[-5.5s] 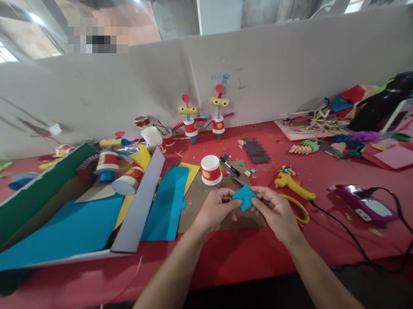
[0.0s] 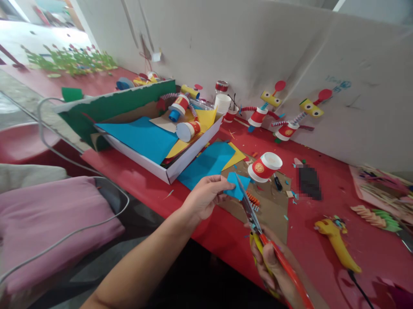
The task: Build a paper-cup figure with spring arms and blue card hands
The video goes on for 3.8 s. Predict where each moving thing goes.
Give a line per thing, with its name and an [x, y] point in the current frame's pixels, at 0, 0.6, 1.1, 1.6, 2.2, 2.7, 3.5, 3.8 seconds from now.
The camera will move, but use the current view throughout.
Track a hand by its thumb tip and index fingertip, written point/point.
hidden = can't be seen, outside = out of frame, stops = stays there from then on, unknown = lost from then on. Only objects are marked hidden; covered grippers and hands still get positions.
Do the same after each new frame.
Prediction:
small blue card piece: [237, 186] [237, 189] [246, 191] [244, 200] [254, 219] [247, 194] [245, 199] [245, 200]
scissors with red and yellow handles: [257, 232] [256, 232] [255, 233] [270, 239] [304, 217] [272, 261] [269, 258] [269, 259]
left hand: [239, 184]/[229, 187] [242, 191]/[237, 190] [251, 194]/[248, 198] [247, 202]/[243, 202] [260, 224]/[254, 223] [247, 196]/[244, 196] [251, 201]/[245, 201] [248, 203]/[246, 204]

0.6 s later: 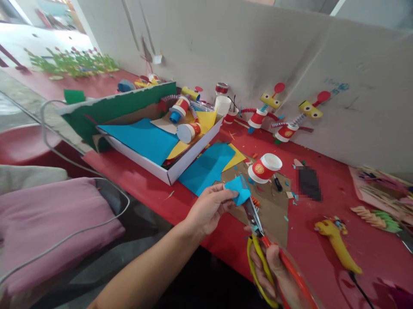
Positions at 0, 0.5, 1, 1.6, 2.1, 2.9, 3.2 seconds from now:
small blue card piece: [237, 190] [246, 192] [244, 201] [255, 219] [247, 195] [246, 200] [245, 200]
scissors with red and yellow handles: [256, 233] [255, 233] [270, 240] [304, 218] [273, 261] [269, 259] [269, 259]
left hand: [242, 192]/[237, 190] [251, 195]/[248, 199] [247, 203]/[244, 203] [260, 225]/[254, 224] [247, 197]/[244, 197] [252, 201]/[245, 202] [248, 203]/[246, 204]

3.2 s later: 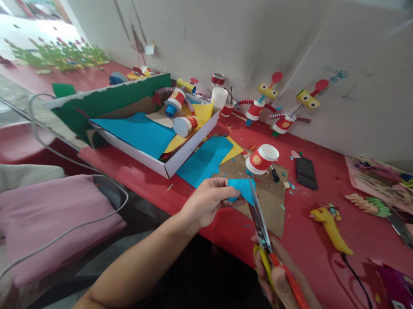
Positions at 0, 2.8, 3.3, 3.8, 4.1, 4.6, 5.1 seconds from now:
small blue card piece: [242, 190] [239, 189] [241, 191] [243, 200] [243, 200] [244, 200] [239, 193]
scissors with red and yellow handles: [265, 244] hidden hidden hidden [271, 251] [276, 251] [293, 238]
left hand: [245, 192]/[243, 193] [243, 191]/[236, 195] [244, 194]/[238, 197] [249, 205]/[241, 205] [248, 205]/[242, 205] [247, 205]/[242, 205] [241, 194]/[237, 195]

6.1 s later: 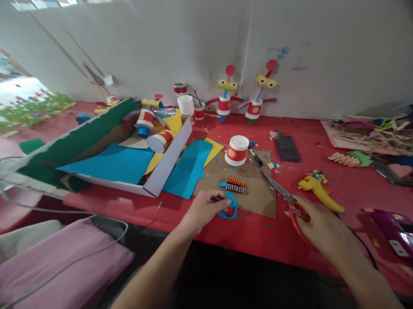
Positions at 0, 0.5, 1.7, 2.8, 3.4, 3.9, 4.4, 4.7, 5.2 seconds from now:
small blue card piece: [230, 201] [239, 203] [239, 209] [224, 185] [243, 222] [240, 188] [260, 190] [259, 186] [259, 186]
scissors with red and yellow handles: [290, 200] [283, 226] [278, 236] [298, 197] stops
pair of striped paper springs: [235, 185] [235, 185] [235, 185] [235, 185] [235, 185] [235, 185] [236, 185] [236, 186] [242, 180]
curved blue card offcut: [228, 215] [228, 215] [228, 215] [228, 215] [249, 213] [236, 237] stops
left hand: [234, 202]/[230, 205] [242, 201]/[235, 205] [242, 208]/[237, 211] [225, 191]/[225, 194] [241, 222]/[242, 224] [242, 189]/[237, 190] [240, 191]/[241, 183] [235, 190]/[236, 185] [248, 180]/[247, 177]
right hand: [295, 210]/[293, 196] [282, 246]/[277, 220] [284, 255]/[269, 227] [278, 217]/[278, 204] [252, 211]/[250, 213] [253, 211]/[251, 211] [263, 187]/[256, 184] [263, 182]/[255, 169] [260, 181]/[254, 179]

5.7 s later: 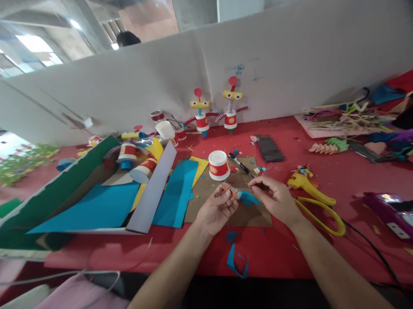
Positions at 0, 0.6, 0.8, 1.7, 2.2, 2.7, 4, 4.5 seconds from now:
yellow glue gun: [309, 189] [302, 184] [306, 182] [299, 209] [292, 210] [291, 210] [305, 188] [305, 188]
pair of striped paper springs: [230, 191] [234, 184] [234, 183] [232, 189] [230, 192] [229, 192] [230, 187] [230, 192]
left hand: [232, 192]/[229, 186] [239, 190]/[240, 180] [239, 189]/[239, 180] [234, 188]/[234, 185] [237, 193]/[235, 187] [238, 193]/[236, 187] [233, 187]/[231, 184] [234, 191]/[232, 187]
right hand: [253, 186]/[249, 187] [287, 186]/[288, 182] [307, 184]/[314, 179] [281, 221]/[276, 214] [275, 222]/[272, 221] [278, 222]/[272, 218] [254, 202]/[259, 200] [253, 194]/[255, 195]

